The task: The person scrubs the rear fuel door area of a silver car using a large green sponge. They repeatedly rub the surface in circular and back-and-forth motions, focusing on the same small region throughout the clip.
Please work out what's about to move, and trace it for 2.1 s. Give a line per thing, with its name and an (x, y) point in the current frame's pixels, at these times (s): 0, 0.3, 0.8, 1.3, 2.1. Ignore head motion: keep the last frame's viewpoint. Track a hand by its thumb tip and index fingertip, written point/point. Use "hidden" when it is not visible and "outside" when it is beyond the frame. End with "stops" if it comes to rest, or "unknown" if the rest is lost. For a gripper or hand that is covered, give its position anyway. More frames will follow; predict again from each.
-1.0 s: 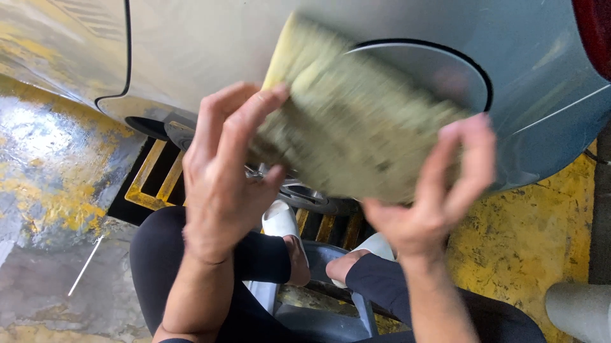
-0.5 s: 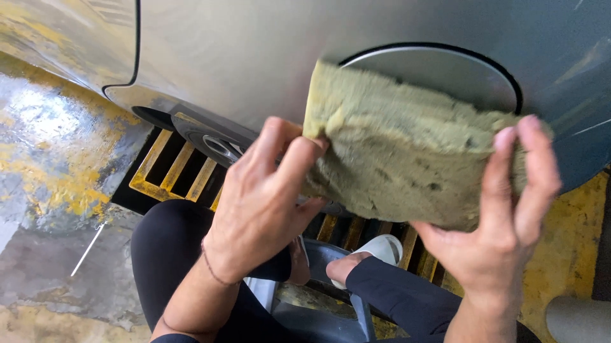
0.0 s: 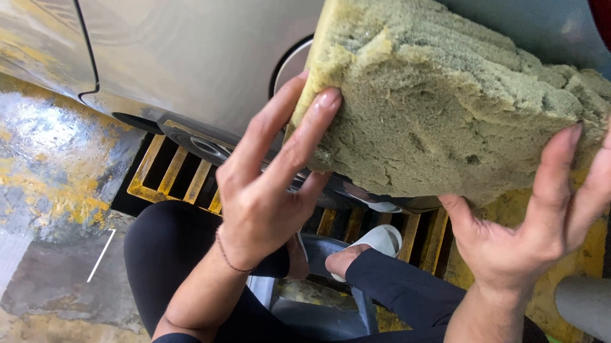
large green sponge: (444, 97) (436, 153) (505, 111) (447, 162) (432, 162)
left hand: (305, 139)/(331, 105) (337, 182)/(365, 159) (384, 143)/(408, 116) (373, 191)/(386, 165) (342, 197)/(352, 173)
right hand: (441, 186)/(568, 135) (428, 208)/(528, 163) (475, 168)/outside (449, 203)/(533, 165) (422, 191)/(510, 173)

